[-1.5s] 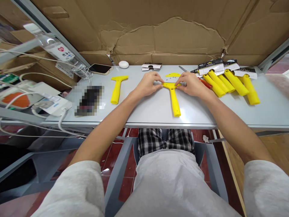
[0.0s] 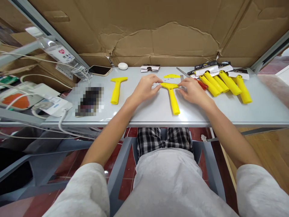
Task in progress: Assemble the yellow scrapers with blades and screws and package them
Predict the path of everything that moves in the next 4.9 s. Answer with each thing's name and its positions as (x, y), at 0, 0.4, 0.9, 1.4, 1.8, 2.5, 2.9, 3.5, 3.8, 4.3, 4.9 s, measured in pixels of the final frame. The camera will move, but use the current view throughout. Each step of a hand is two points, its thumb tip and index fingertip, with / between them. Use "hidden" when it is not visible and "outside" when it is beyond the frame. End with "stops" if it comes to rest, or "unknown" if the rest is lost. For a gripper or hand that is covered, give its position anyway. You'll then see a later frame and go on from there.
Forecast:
left hand: (160, 87)/(163, 85) (162, 101)/(162, 93) (160, 101)/(160, 94) (160, 102)/(160, 95) (159, 102)/(160, 95) (159, 102)/(159, 95) (160, 102)/(159, 95) (154, 84)/(156, 81) (149, 76)/(152, 76) (150, 81)/(154, 81) (151, 80)/(156, 80)
right hand: (179, 89)/(177, 86) (179, 100)/(181, 92) (180, 101)/(182, 92) (180, 102)/(182, 92) (180, 102)/(182, 92) (180, 102)/(182, 92) (180, 102)/(182, 93) (182, 82)/(182, 81) (179, 73)/(179, 75) (181, 75)/(178, 76) (175, 76)/(173, 77)

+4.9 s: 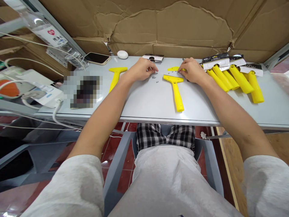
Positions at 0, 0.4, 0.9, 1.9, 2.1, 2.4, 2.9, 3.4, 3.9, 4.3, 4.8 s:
red-handled screwdriver: hidden hidden hidden hidden hidden hidden (189, 86) (186, 84) (186, 77) (196, 74) (188, 74)
left hand: (153, 73)/(159, 73) (153, 73)/(159, 74) (155, 73)/(160, 74) (155, 73)/(159, 72) (156, 72)/(161, 71) (163, 71)/(167, 69) (170, 73)/(170, 73) (169, 73)/(170, 73) (166, 71)/(166, 71) (166, 76)/(166, 75) (167, 80)/(166, 78)
right hand: (180, 70)/(178, 71) (181, 71)/(179, 71) (182, 71)/(179, 72) (180, 73)/(180, 73) (179, 73)/(180, 73) (173, 70)/(175, 72) (167, 71)/(168, 73) (166, 72)/(168, 74) (181, 74)/(185, 69) (189, 75)/(194, 69) (172, 76)/(170, 76)

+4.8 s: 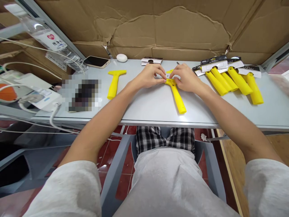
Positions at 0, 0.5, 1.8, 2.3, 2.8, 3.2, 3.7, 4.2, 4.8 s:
red-handled screwdriver: (187, 77) (187, 81) (192, 82) stops
left hand: (166, 82)/(166, 81) (165, 81)/(166, 80) (168, 85)/(169, 77) (163, 84)/(169, 79) (164, 82)/(172, 81) (163, 82)/(169, 83) stops
right hand: (171, 79)/(169, 79) (174, 78)/(171, 81) (174, 75)/(174, 74) (182, 78)/(175, 79) (185, 80)/(177, 80) (190, 76)/(183, 77) (186, 75)/(183, 77) (186, 77)/(179, 79) (186, 78)/(177, 83)

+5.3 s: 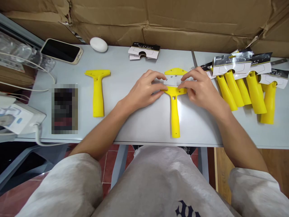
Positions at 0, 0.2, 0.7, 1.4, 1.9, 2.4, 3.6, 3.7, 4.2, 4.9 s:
small metal screw: hidden hidden hidden hidden hidden hidden (180, 82) (180, 83) (182, 85) (191, 76)
left hand: (161, 91)/(167, 92) (161, 90)/(167, 91) (160, 90)/(167, 89) (158, 86)/(164, 83) (152, 96)/(154, 92) (150, 91)/(154, 93) (187, 86)/(176, 84) (187, 88)/(175, 85) (186, 95)/(179, 89) (182, 112)/(179, 107)
right hand: (187, 87)/(176, 88) (187, 86)/(176, 88) (189, 85)/(177, 87) (199, 88)/(189, 84) (193, 109)/(187, 106) (193, 106)/(188, 103) (176, 86)/(178, 83) (176, 87)/(176, 85) (177, 91)/(179, 87) (191, 76)/(192, 77)

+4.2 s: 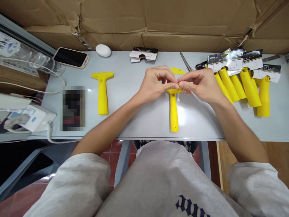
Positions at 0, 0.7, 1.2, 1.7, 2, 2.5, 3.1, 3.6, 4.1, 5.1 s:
yellow scraper handle: (173, 107) (173, 105) (167, 105) (163, 103) (162, 103) (161, 103) (155, 99) stops
steel scraper blade: hidden (172, 84) (172, 84) (173, 86) (173, 86) (172, 86) (170, 76) (167, 74) stops
small metal screw: (178, 81) (186, 73) (188, 72) (187, 72) (186, 73) (186, 73) (180, 78) (175, 86) stops
left hand: (181, 89)/(176, 86) (180, 108)/(178, 104) (171, 106)/(168, 108) (161, 106)/(164, 100) (163, 100)/(165, 87) (163, 100)/(164, 91) (166, 90)/(162, 91) (163, 77)/(162, 86) (166, 81)/(164, 87) (164, 79)/(164, 86)
right hand: (172, 86)/(175, 84) (185, 73)/(188, 75) (186, 70)/(190, 72) (184, 71)/(188, 73) (184, 72)/(188, 74) (182, 74)/(187, 74) (177, 79)/(180, 80) (173, 86)/(176, 87) (175, 86)/(175, 88) (171, 87)/(175, 88)

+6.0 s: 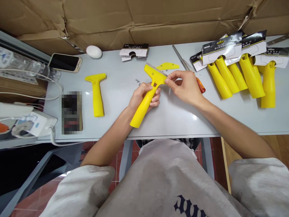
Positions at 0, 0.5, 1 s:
right hand: (161, 79)/(165, 83) (163, 80)/(165, 81) (167, 79)/(164, 76)

